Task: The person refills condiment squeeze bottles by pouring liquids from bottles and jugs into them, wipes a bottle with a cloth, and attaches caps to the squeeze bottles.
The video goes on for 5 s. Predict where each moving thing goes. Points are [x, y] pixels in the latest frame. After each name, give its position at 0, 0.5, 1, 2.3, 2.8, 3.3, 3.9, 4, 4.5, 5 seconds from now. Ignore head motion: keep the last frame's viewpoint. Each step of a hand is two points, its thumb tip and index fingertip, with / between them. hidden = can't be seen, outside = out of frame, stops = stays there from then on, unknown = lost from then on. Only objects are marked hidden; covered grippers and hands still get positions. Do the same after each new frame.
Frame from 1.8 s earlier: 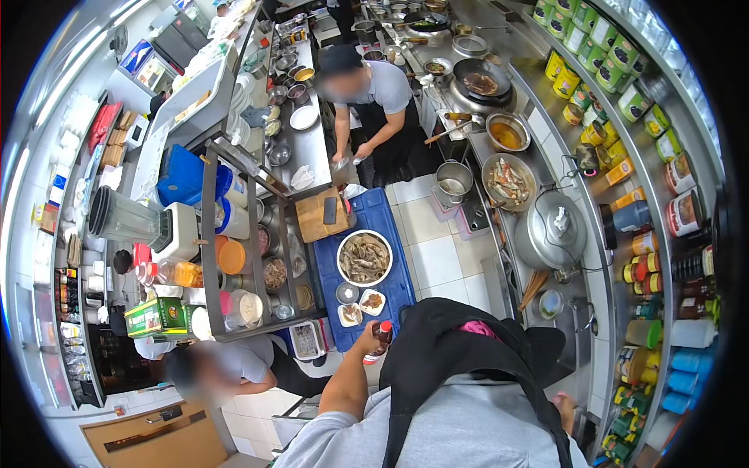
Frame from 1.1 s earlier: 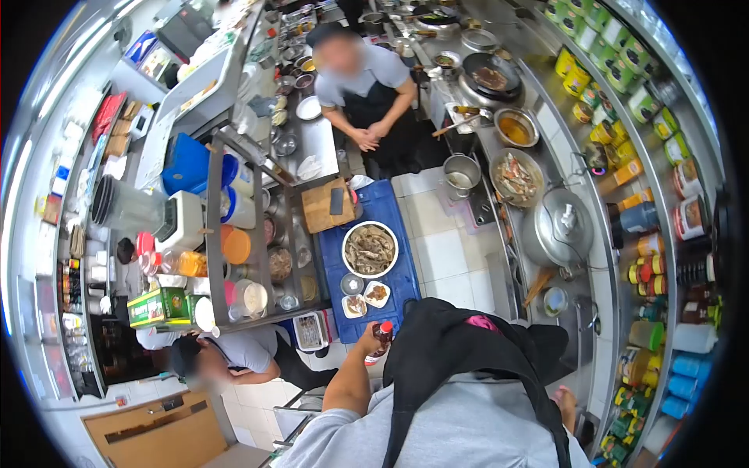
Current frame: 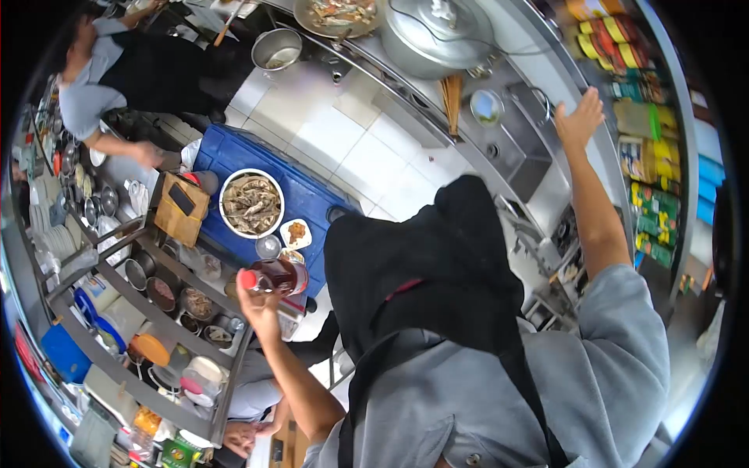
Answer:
large amber mirin bottle: [276, 277] [312, 325] [461, 332] [502, 359] [497, 380] [496, 389] [488, 387] stops
red bottle cap: [248, 280] [316, 390] [450, 330] [499, 366] [498, 395] [494, 404] [482, 382] [484, 384] hidden hidden
left hand: [278, 292]/[246, 269] [343, 352]/[303, 379] [467, 336]/[447, 346] [504, 355]/[497, 364] [499, 380]/[493, 387] [498, 388]/[490, 395] [489, 389]/[482, 394] [489, 389]/[481, 393] [492, 389]/[487, 395] [494, 391]/[494, 392]
right hand: [563, 101]/[591, 87] [580, 90]/[597, 94] [564, 106]/[582, 105] [503, 365]/[496, 366] [498, 393]/[498, 396] [494, 401]/[496, 403] [484, 383]/[483, 383] [487, 385]/[483, 385] [493, 381]/[484, 392] [493, 382]/[485, 391]

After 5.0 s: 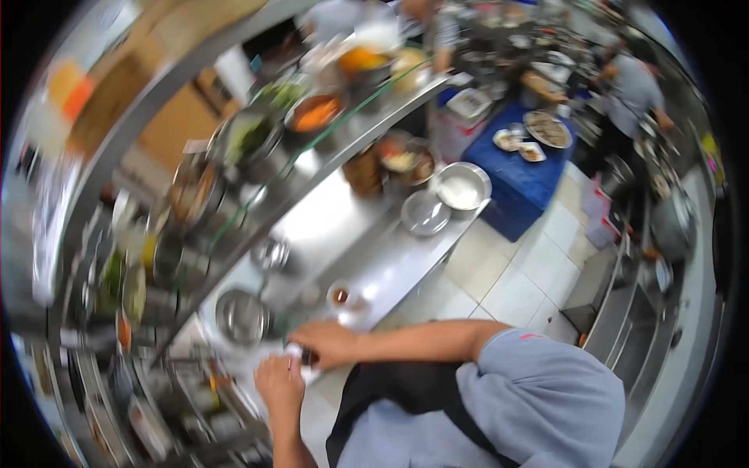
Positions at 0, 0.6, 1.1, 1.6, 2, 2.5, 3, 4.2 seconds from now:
large amber mirin bottle: [307, 355] hidden hidden [294, 346] stops
left hand: [295, 360]/[290, 360] [291, 357]/[288, 355] [289, 351]/[283, 348] [284, 350]/[282, 344] [285, 353]/[277, 349] [292, 354]/[276, 343] [293, 354]/[277, 338] [242, 368]/[249, 376]
right hand: [314, 364]/[293, 339] [315, 367]/[291, 338] [306, 366]/[279, 334] [302, 360]/[283, 335] [302, 359]/[283, 336] [301, 358]/[283, 335] stops

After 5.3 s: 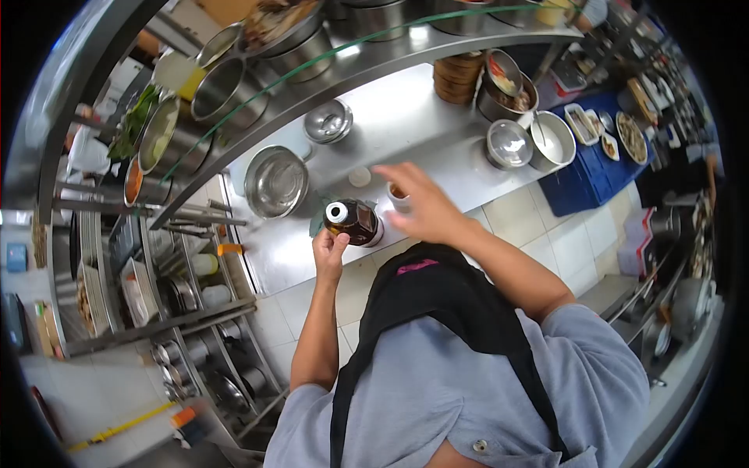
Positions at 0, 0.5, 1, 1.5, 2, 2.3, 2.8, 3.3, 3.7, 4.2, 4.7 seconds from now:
large amber mirin bottle: [355, 222] [367, 232] stops
left hand: [345, 232]/[347, 232] [380, 216]/[362, 232] [388, 217]/[358, 230] stops
right hand: [394, 215]/[381, 171] [515, 278]/[516, 275] [519, 288]/[516, 288] [507, 294]/[505, 286] [521, 285]/[518, 285] [518, 285]/[516, 285] [518, 283]/[516, 283] [518, 282]/[515, 281] [518, 280]/[516, 279] [515, 283]/[512, 284] [512, 285]/[511, 285]

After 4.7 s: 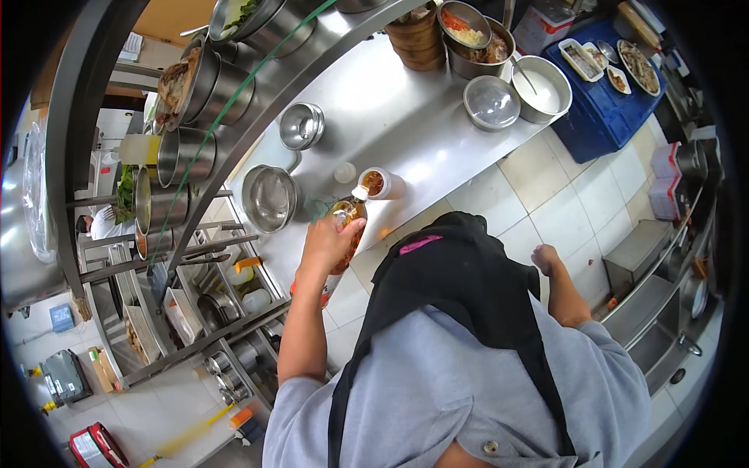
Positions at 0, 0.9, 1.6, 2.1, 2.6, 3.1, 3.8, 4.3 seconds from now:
large amber mirin bottle: [338, 242] [344, 245] [347, 248] [353, 250] [430, 251] [588, 265] [688, 271] hidden
red bottle cap: hidden hidden hidden [529, 223] [458, 247] [625, 284] [702, 291] hidden
left hand: [362, 222]/[339, 234] [365, 222]/[339, 240] [367, 224]/[343, 243] [362, 227]/[346, 245] [437, 267]/[408, 268] [583, 278]/[569, 269] [689, 283]/[685, 266] unknown
right hand: [533, 250]/[531, 251] [537, 243]/[533, 242] [540, 244]/[536, 243] [524, 222]/[525, 216] [457, 262]/[450, 243] [618, 295]/[621, 282] [702, 284]/[703, 286] unknown

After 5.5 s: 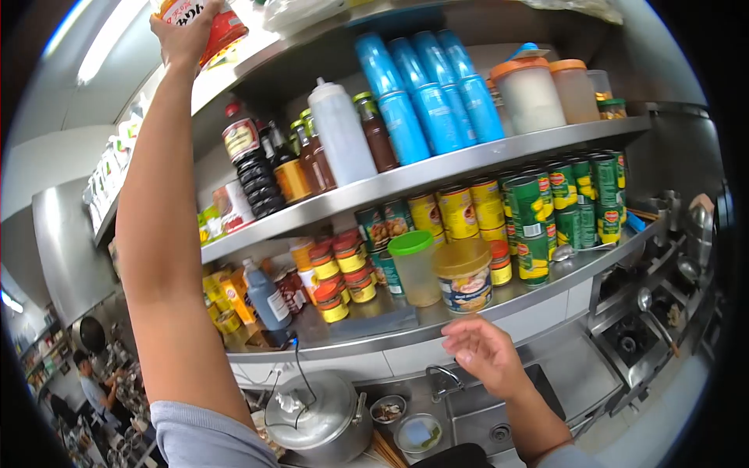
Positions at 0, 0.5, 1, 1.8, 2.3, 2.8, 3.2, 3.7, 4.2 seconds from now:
large amber mirin bottle: [201, 23] [235, 38] [242, 29] [250, 27] hidden hidden hidden hidden hidden
left hand: [219, 1]/[168, 15] [252, 14]/[202, 11] [275, 22]/[245, 10] [271, 37]/[262, 45] [420, 128]/[414, 110] unknown
right hand: [458, 358]/[450, 331] [514, 358]/[510, 343] [496, 370]/[492, 355] [499, 422]/[496, 409] outside/[550, 467] unknown

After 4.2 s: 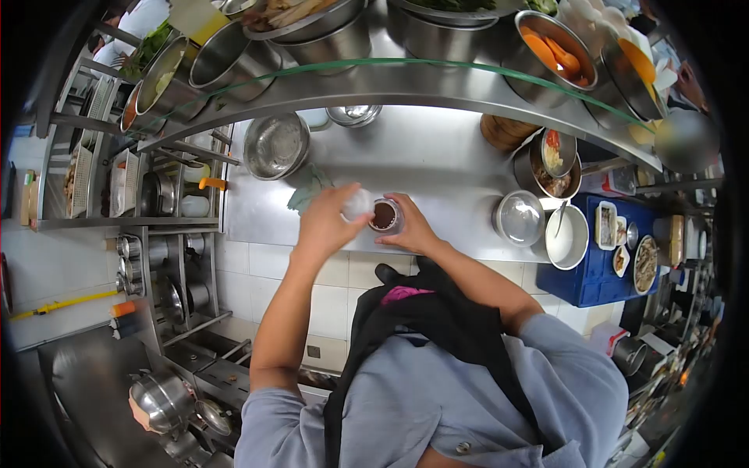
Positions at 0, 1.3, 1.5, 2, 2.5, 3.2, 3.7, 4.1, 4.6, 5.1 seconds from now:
clear squeeze bottle of amber liquid: [386, 216] [243, 303] [226, 313] [176, 332] [127, 316] [102, 323] [105, 327] [104, 329] [113, 318] [108, 318]
white nozzle cap: [357, 205] [236, 309] [201, 334] [160, 345] [115, 323] [91, 331] [93, 332] [102, 335] [111, 322] [110, 321]
brownish squeeze bottle of dark sauce: hidden hidden hidden [109, 246] [109, 246] [109, 246] [109, 246] [109, 246] [108, 245] [89, 247]
left hand: [365, 214]/[353, 185] [249, 321]/[234, 300] [214, 342]/[202, 324] [169, 344]/[156, 341] [121, 318]/[115, 322] [94, 325]/[92, 329] [96, 329]/[93, 332] [105, 330]/[102, 333] [113, 318]/[113, 324] [100, 246]/[95, 250]
right hand: [380, 241]/[388, 195] [263, 312]/[247, 283] [231, 335]/[216, 309] [183, 347]/[172, 332] [132, 325]/[126, 318] [103, 310]/[110, 317] [112, 322]/[116, 329] [107, 303]/[113, 305] [108, 253]/[104, 238] [87, 252]/[86, 238]

